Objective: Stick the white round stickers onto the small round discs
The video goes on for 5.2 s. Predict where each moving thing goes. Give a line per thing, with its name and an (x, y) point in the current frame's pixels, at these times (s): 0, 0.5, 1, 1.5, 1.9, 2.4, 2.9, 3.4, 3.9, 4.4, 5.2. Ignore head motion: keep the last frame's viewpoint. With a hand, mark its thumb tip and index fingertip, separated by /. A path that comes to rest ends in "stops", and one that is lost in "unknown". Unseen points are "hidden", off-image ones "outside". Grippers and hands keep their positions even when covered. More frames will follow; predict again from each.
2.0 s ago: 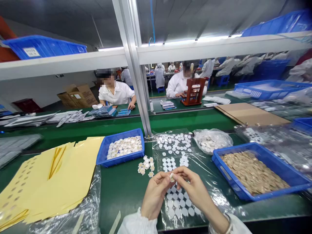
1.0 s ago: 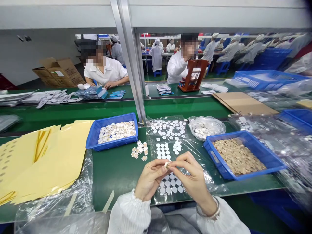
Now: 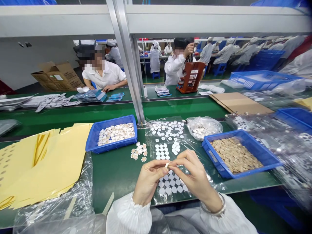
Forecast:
small white disc with gold rim: (167, 166) (171, 162) (169, 162) (169, 162) (166, 164) (165, 164) (165, 164) (162, 161) (155, 160) (157, 160) (162, 164)
left hand: (171, 168)/(169, 162) (172, 161)/(170, 158) (171, 163)/(168, 158) (171, 162)/(169, 159) (169, 165)/(168, 161) (166, 165)/(166, 161) (168, 166)/(167, 161) (163, 159)/(162, 156) (153, 157)/(155, 154) (156, 157)/(156, 154) (161, 163)/(161, 160)
right hand: (173, 165)/(172, 166) (175, 161)/(174, 161) (172, 161)/(172, 163) (173, 162)/(172, 162) (172, 163)/(171, 166) (170, 165)/(170, 168) (171, 165)/(169, 168) (176, 168)/(177, 173) (226, 154)/(225, 154) (197, 153)/(195, 152) (177, 151)/(178, 154)

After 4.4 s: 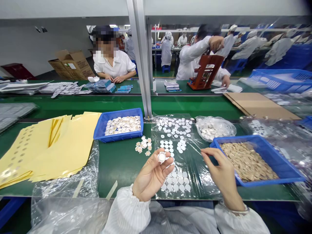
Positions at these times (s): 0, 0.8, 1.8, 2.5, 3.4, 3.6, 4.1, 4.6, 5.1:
small white disc with gold rim: (162, 157) (166, 160) (158, 149) (157, 151) (155, 154) (164, 156) (175, 165) (175, 164) (172, 161)
white round sticker: hidden (180, 147) (171, 163) (170, 166) (170, 168) (181, 165) (183, 166) stops
left hand: (161, 153)/(162, 151) (164, 159)/(165, 157) (154, 147)/(156, 143) (152, 147)/(154, 146) (149, 150)/(153, 147) (163, 155)/(164, 150) (179, 168)/(179, 162) (178, 168)/(179, 161) (172, 161)/(174, 155)
right hand: (204, 154)/(202, 153) (182, 149)/(182, 152) (172, 166)/(171, 163) (171, 172)/(173, 163) (172, 171)/(172, 169) (180, 169)/(181, 166) (182, 169)/(185, 166) stops

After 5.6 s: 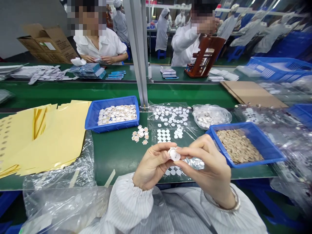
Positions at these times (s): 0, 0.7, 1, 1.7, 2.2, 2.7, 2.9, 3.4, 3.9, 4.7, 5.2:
white round sticker: (175, 155) (176, 155) (174, 153) (174, 154) (175, 153) (174, 150) stops
left hand: (170, 152)/(175, 145) (173, 153)/(177, 146) (171, 150)/(177, 145) (171, 149)/(179, 144) (173, 150)/(180, 145) (178, 151)/(178, 145) (176, 150)/(177, 144) (175, 147)/(175, 138) (176, 145)/(173, 135) stops
right hand: (177, 157)/(176, 152) (179, 156)/(177, 151) (174, 155)/(175, 148) (183, 155)/(174, 150) (184, 154)/(176, 150) (181, 154)/(175, 150) (178, 154)/(173, 149) (178, 151)/(175, 144) (175, 152)/(169, 141) (177, 153)/(165, 144) (173, 154)/(166, 144)

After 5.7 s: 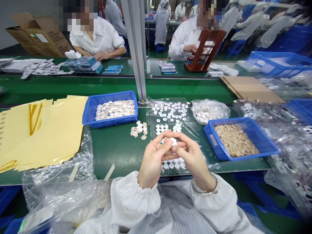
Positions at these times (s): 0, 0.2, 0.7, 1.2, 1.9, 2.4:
left hand: (174, 138)/(172, 130) (175, 139)/(174, 130) (170, 138)/(176, 133) (172, 143)/(176, 134) (167, 136)/(172, 133) (147, 139)/(148, 138)
right hand: (172, 148)/(165, 137) (176, 146)/(166, 137) (175, 150)/(173, 137) (177, 150)/(176, 141) (173, 151)/(171, 145) (209, 124)/(210, 118)

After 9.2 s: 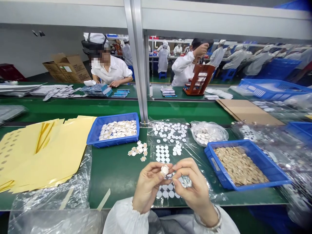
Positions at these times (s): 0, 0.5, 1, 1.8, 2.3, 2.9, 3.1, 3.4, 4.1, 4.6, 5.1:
small white disc with gold rim: (165, 170) (156, 165) (162, 166) (158, 154) (152, 154) (151, 151) (151, 153) (154, 156) (166, 172) (166, 172) (164, 168)
white round sticker: hidden hidden (177, 151) (168, 164) (156, 179) (158, 174) (163, 171) (166, 171) (167, 172) (167, 172) (165, 168)
left hand: (166, 173)/(164, 167) (156, 165)/(157, 163) (162, 166)/(162, 164) (156, 155)/(159, 153) (147, 155)/(148, 151) (147, 150)/(149, 148) (148, 153)/(150, 150) (152, 155)/(154, 154) (167, 178)/(164, 168) (166, 178)/(163, 169) (163, 171)/(162, 164)
right hand: (174, 176)/(174, 179) (234, 160)/(234, 161) (178, 152)/(179, 151) (157, 181)/(154, 182) (156, 185)/(162, 176) (160, 176)/(161, 174) (164, 173)/(166, 171) (166, 173)/(168, 170) (168, 175)/(167, 168) (168, 176)/(168, 169) (167, 173)/(166, 164)

